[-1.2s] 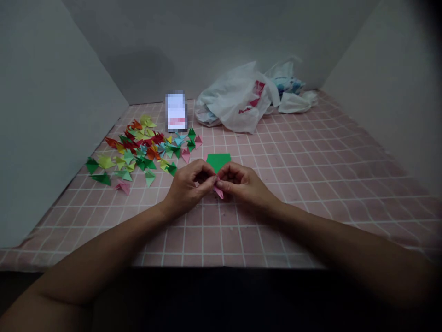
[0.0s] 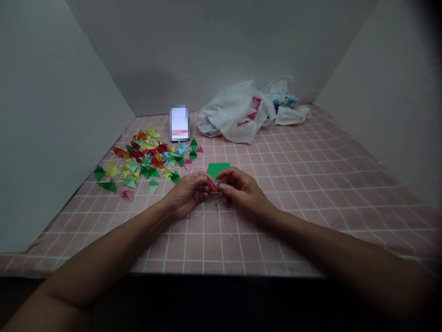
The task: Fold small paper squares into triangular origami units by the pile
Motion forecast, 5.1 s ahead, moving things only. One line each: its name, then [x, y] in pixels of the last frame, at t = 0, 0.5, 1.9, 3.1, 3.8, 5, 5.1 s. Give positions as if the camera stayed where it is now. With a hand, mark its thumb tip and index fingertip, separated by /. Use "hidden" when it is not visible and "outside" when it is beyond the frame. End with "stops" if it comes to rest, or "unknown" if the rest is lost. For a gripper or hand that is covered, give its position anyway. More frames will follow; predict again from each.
pink folded origami paper: [212, 184] [211, 179] [219, 179] [214, 184] [222, 176] [221, 185] [221, 182]
left hand: [212, 182]/[209, 182] [209, 174]/[203, 176] [216, 189]/[220, 191] [214, 182]/[209, 186] [218, 188]/[218, 174] [215, 191]/[219, 190] [216, 190]/[218, 189]
right hand: [217, 186]/[218, 181] [215, 191]/[221, 179] [224, 183]/[225, 184] [218, 186]/[216, 190] [230, 183]/[223, 188] [229, 194]/[220, 197] [226, 192]/[220, 192]

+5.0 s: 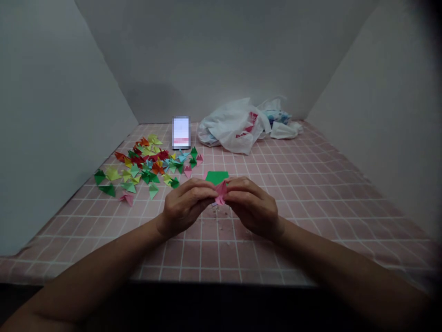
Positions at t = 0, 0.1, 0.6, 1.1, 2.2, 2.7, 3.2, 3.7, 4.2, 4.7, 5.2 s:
left hand: [215, 197]/[218, 196] [215, 196]/[218, 195] [218, 194]/[214, 192] [218, 192]/[215, 192] [218, 195]/[214, 193] [217, 194]/[212, 192] [215, 195]/[207, 190] [215, 191]/[208, 185] [222, 195]/[217, 193] stops
right hand: [228, 200]/[220, 203] [225, 198]/[220, 198] [217, 194]/[219, 194] [218, 195]/[219, 195] [218, 196]/[221, 194] [220, 195]/[223, 193] [221, 196]/[221, 200] [221, 197]/[219, 198] [222, 187]/[227, 190] stops

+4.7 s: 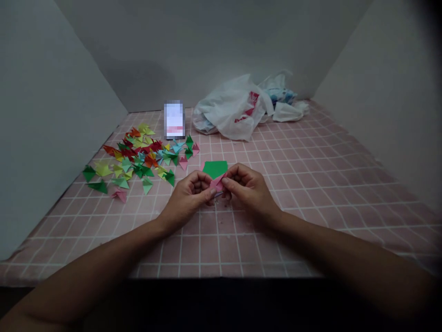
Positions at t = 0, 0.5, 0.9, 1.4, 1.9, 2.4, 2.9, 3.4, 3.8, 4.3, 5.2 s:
left hand: [220, 190]/[212, 185] [214, 182]/[212, 187] [213, 182]/[211, 190] [217, 185]/[213, 191] [213, 180]/[209, 187] [215, 181]/[209, 188] [215, 182]/[212, 187] [215, 182]/[209, 189] [216, 185]/[209, 186] [220, 186]/[210, 189] [216, 181]/[212, 189]
right hand: [221, 180]/[226, 183] [219, 180]/[224, 183] [219, 178]/[224, 184] [218, 178]/[225, 185] [215, 181]/[224, 190] [215, 183]/[222, 191] [216, 181]/[222, 188] [214, 183]/[220, 190] [214, 184]/[219, 190] [215, 181]/[220, 182] [216, 180]/[222, 188]

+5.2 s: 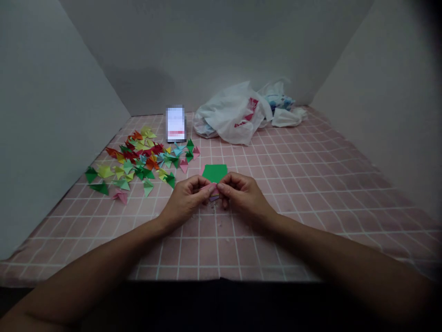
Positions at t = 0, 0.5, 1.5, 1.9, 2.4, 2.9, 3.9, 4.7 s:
left hand: [216, 185]/[212, 191] [217, 187]/[213, 191] [208, 181]/[207, 186] [205, 181]/[205, 188] [204, 180]/[205, 186] [206, 178]/[205, 186] [213, 185]/[206, 192] [213, 187]/[206, 195]
right hand: [216, 183]/[222, 191] [215, 186]/[222, 193] [214, 187]/[222, 192] [213, 188]/[221, 192] [213, 188]/[220, 193] [213, 189]/[220, 195] [211, 190]/[220, 195] [210, 191]/[220, 198]

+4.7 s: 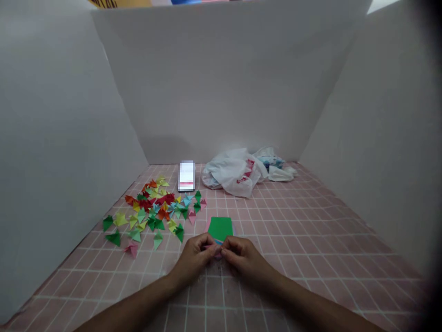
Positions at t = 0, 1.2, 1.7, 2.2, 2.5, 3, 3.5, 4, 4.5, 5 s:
pink folded origami paper: [218, 251] [217, 243] [223, 243] [223, 238] [221, 239] [224, 241] [227, 241] [226, 240] [227, 240] [233, 236]
left hand: [220, 246]/[214, 253] [221, 242]/[213, 254] [224, 239]/[219, 251] [222, 237]/[220, 249] [221, 240]/[218, 251] [228, 229]/[223, 236] [237, 228]/[229, 233] [231, 227]/[227, 236] [233, 229]/[228, 237] [237, 233]/[230, 241]
right hand: [217, 249]/[227, 258] [221, 244]/[227, 252] [226, 237]/[231, 247] [224, 237]/[226, 240] [223, 239]/[226, 243] [226, 237]/[230, 242] [230, 233]/[234, 237] [230, 230]/[233, 239] [230, 231]/[234, 240] [235, 225]/[240, 235]

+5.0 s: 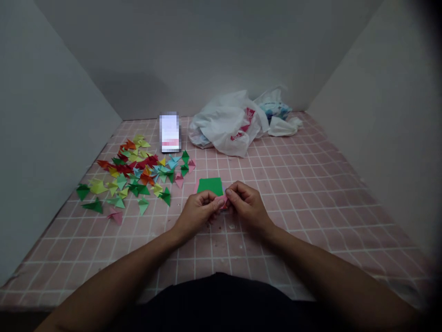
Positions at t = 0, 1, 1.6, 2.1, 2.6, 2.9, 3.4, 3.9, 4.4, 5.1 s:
pink folded origami paper: [222, 201] [221, 197] [221, 195] [224, 190] [219, 192] [218, 197] [219, 195] [219, 196] [219, 198] [217, 194]
left hand: [227, 199]/[219, 206] [221, 193]/[213, 202] [218, 190]/[207, 202] [212, 191]/[208, 189] [213, 195]/[216, 197] [217, 196]/[215, 203] [218, 196]/[216, 206] [217, 194]/[215, 202] [217, 196]/[214, 193] [218, 196]/[212, 195]
right hand: [225, 190]/[230, 200] [223, 190]/[227, 202] [227, 188]/[230, 200] [230, 184]/[234, 197] [223, 192]/[223, 197] [222, 191]/[224, 199] [222, 193]/[226, 200] [222, 194]/[225, 191] stops

